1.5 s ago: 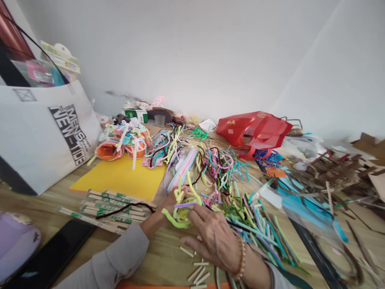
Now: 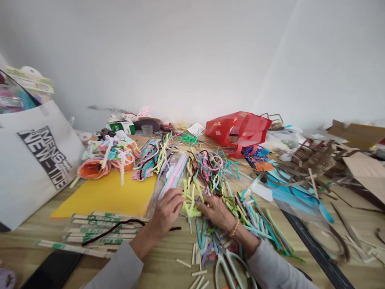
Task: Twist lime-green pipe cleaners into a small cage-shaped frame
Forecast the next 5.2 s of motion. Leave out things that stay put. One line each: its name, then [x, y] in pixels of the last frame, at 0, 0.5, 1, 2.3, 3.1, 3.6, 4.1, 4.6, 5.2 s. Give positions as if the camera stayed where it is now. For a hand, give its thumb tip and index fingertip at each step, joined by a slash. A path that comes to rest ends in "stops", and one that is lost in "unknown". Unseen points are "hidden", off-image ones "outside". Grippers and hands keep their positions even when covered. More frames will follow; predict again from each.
lime-green pipe cleaner cage frame: [192, 201] [194, 199] [192, 199] [188, 199] [187, 199] [186, 201] stops
left hand: [181, 200]/[186, 204] [191, 211]/[196, 212] [195, 208]/[197, 211] [188, 204]/[192, 205] [188, 205]/[193, 203] [188, 211]/[195, 196] [172, 189]/[176, 184] [178, 189]/[181, 188] [179, 195]/[181, 192]
right hand: [199, 203]/[204, 212] [199, 203]/[203, 211] [200, 209]/[197, 210] [200, 199]/[196, 202] [198, 212]/[196, 211] [194, 211]/[194, 211] [194, 212]/[194, 219] [191, 218]/[190, 223] [195, 211]/[193, 216]

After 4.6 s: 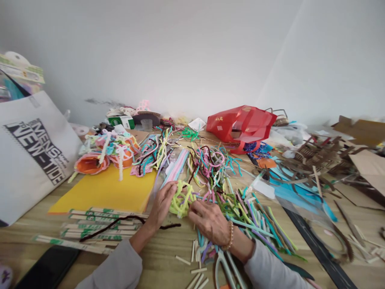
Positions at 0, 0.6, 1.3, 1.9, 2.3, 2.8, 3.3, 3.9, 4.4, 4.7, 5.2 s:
lime-green pipe cleaner cage frame: [182, 200] [183, 198] [186, 195] [186, 194] [185, 194] [185, 194] [185, 194] [186, 192] [188, 191] stops
left hand: [177, 186]/[181, 185] [179, 193]/[181, 190] [190, 203]/[190, 206] [190, 202]/[188, 205] [188, 200]/[185, 204] [187, 199]/[185, 203] [188, 200]/[185, 203] [189, 204]/[192, 202] [189, 202]/[192, 201] [187, 202]/[189, 205] [188, 202]/[190, 205]
right hand: [191, 215]/[190, 221] [196, 208]/[193, 213] [195, 205]/[193, 209] [198, 206]/[196, 209] [196, 207]/[193, 209] [193, 208]/[190, 211] [192, 208]/[192, 211] [194, 209]/[192, 211] [195, 207]/[193, 208] stops

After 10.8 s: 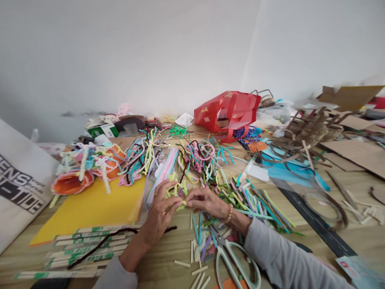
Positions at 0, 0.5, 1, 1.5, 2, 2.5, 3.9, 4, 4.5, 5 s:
right hand: [187, 205]/[186, 206] [188, 205]/[187, 206] [190, 207]/[185, 206] [185, 206]/[186, 207] [188, 206]/[187, 210] [185, 196]/[191, 211] [183, 205]/[188, 210] [183, 205]/[188, 209] [183, 203]/[189, 208] [188, 206]/[189, 209]

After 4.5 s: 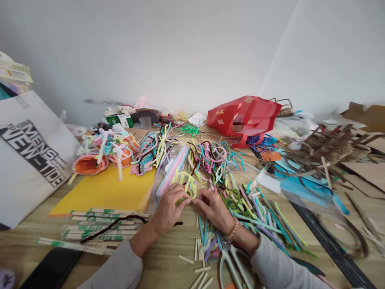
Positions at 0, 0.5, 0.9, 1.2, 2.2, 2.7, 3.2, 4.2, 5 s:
lime-green pipe cleaner cage frame: [186, 187] [187, 187] [187, 188] [187, 189] [190, 190] [189, 194] [190, 193] [188, 193] [189, 196]
left hand: [190, 199]/[190, 203] [191, 201]/[192, 205] [191, 202]/[190, 207] [191, 202]/[192, 205] [193, 201]/[194, 204] [193, 199]/[192, 205] [190, 201]/[193, 184] [178, 186]/[181, 183] [189, 203]/[189, 196]
right hand: [193, 200]/[197, 206] [196, 204]/[197, 207] [196, 204]/[197, 208] [196, 202]/[196, 206] [197, 202]/[195, 207] [197, 202]/[196, 206] [200, 197]/[201, 184] [201, 198]/[201, 201] [203, 196]/[197, 189]

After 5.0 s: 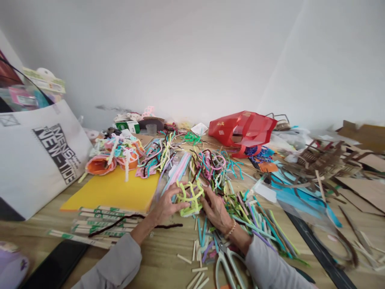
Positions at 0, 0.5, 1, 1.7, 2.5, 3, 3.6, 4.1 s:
left hand: [190, 204]/[190, 198] [193, 199]/[191, 199] [192, 200]/[194, 199] [190, 203]/[189, 206] [191, 201]/[189, 205] [194, 203]/[192, 206] [193, 203]/[193, 204] [192, 202]/[192, 202]
right hand: [203, 199]/[198, 192] [194, 214]/[192, 198] [193, 209]/[191, 207] [193, 210]/[190, 215] [197, 210]/[196, 213] [198, 208]/[193, 197] [197, 208]/[196, 213] [199, 210]/[199, 215]

